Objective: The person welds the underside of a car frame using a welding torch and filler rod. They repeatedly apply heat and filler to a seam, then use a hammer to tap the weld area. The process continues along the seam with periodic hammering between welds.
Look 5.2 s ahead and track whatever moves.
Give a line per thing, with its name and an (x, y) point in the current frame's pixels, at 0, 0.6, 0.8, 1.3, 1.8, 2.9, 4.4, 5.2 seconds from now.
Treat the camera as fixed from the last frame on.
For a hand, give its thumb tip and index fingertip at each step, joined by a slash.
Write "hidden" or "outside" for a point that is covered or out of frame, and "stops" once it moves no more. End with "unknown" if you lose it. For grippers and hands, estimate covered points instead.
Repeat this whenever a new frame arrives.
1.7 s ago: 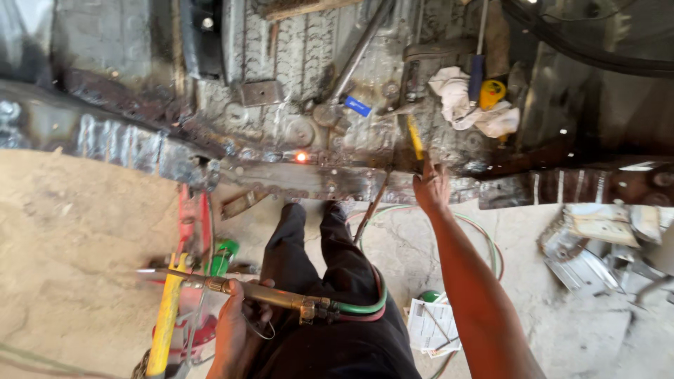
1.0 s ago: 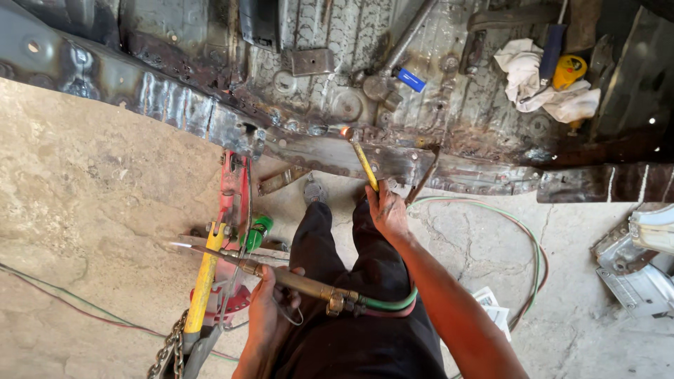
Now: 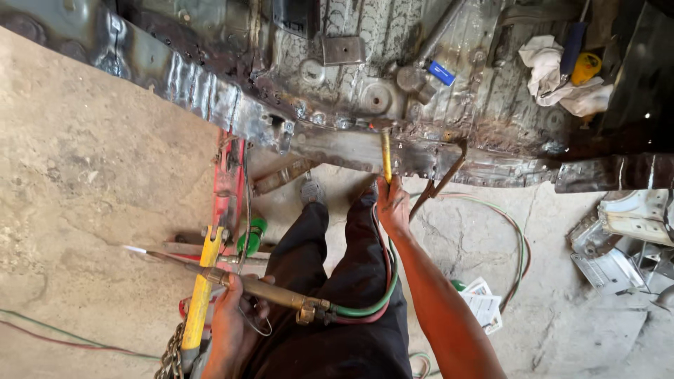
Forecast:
brass welding torch: (244, 284) (250, 278) (253, 277) (279, 269) (366, 221) (461, 228) (491, 186) (478, 202)
yellow-handled hammer: (386, 158) (379, 160) (403, 164) (494, 118) (490, 125) stops
thin wire filler rod: (257, 330) (261, 322) (265, 323) (293, 316) (356, 281) (248, 144) (257, 126) (256, 149)
left hand: (231, 276)/(254, 276) (237, 270)/(259, 270) (239, 269)/(261, 270) (270, 261)/(291, 263) (367, 239)/(369, 236) (260, 147)/(253, 133) (254, 131)/(246, 115) (237, 158)/(238, 139)
right hand: (380, 177)/(386, 182) (375, 176)/(383, 180) (396, 176)/(403, 180) (476, 150)/(494, 124) (397, 306)/(398, 254) (448, 315)/(459, 270) (503, 270)/(499, 233) (478, 291)/(484, 248)

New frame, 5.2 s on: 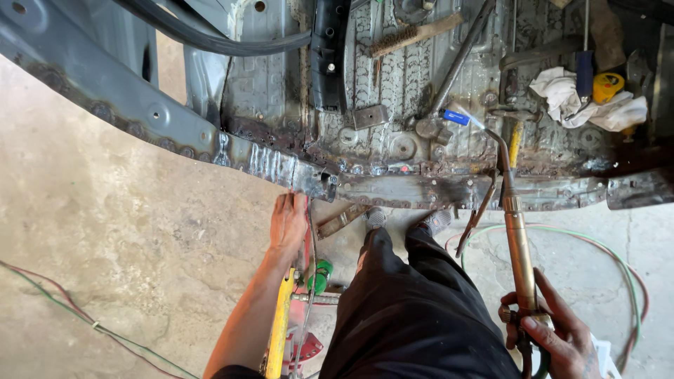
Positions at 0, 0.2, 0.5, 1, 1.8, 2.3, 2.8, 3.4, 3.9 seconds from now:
brass welding torch: (515, 226) (502, 230) (476, 238) (464, 240) (453, 238) stops
thin wire filler rod: (313, 200) (314, 204) (313, 200) (319, 198) (371, 205) (377, 209) stops
left hand: (299, 209)/(299, 194) (303, 232)/(303, 222) (317, 215)/(309, 207) (310, 222)/(315, 220) (357, 233)/(358, 229) stops
right hand: (528, 316)/(533, 273) (511, 320)/(521, 278) (490, 313)/(498, 276) (479, 303)/(482, 270) (472, 288)/(472, 263) (477, 286)/(475, 263) (478, 286)/(474, 263) (487, 282)/(480, 264) (488, 281)/(478, 264)

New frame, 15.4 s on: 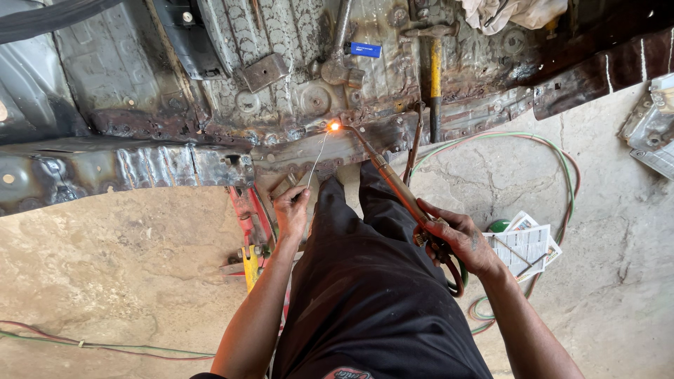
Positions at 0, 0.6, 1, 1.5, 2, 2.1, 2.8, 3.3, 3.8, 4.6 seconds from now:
brass welding torch: (393, 181) (393, 181) (393, 181) (393, 181) (393, 181) (393, 181) (392, 182) (379, 182) stops
thin wire filler rod: (317, 160) (317, 160) (317, 160) (317, 159) (318, 159) (318, 159) (316, 159) (303, 160) (307, 163) (309, 161)
left hand: (309, 188)/(310, 184) (310, 186)/(311, 182) (309, 187)/(310, 183) (309, 187)/(310, 183) (310, 186)/(311, 181) (310, 186)/(311, 181) (309, 186)/(309, 182) (298, 193)/(298, 190) (302, 188)/(302, 187) (305, 186)/(306, 183)
right hand: (429, 222)/(418, 203) (429, 222)/(418, 202) (429, 221)/(419, 201) (428, 221)/(418, 202) (429, 221)/(419, 201) (429, 221)/(419, 202) (429, 224)/(418, 204) (412, 226)/(404, 202) stops

